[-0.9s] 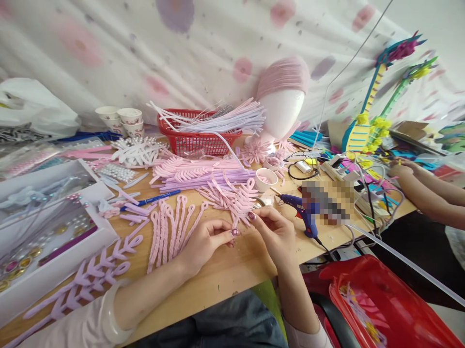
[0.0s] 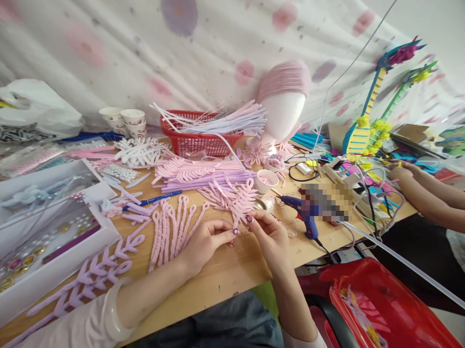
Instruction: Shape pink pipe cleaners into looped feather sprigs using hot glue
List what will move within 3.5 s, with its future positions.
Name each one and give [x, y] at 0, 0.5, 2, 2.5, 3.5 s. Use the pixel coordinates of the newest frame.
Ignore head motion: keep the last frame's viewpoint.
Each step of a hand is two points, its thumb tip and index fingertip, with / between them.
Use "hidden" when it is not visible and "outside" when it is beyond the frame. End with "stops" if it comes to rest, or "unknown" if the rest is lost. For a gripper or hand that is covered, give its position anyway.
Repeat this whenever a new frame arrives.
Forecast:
pink pipe cleaner feather sprig: [240, 205] [240, 205] [240, 204] [239, 201] [234, 196]
blue hot glue gun: [304, 211] [304, 211] [304, 211] [304, 211] [331, 216]
left hand: [241, 234]/[238, 240] [239, 234]/[238, 238] [240, 234]/[239, 237] [238, 230]/[237, 235] [242, 225]/[238, 229]
right hand: [248, 219]/[247, 218] [248, 218]/[246, 217] [251, 216]/[247, 217] [263, 217]/[259, 227] [314, 218]/[310, 222]

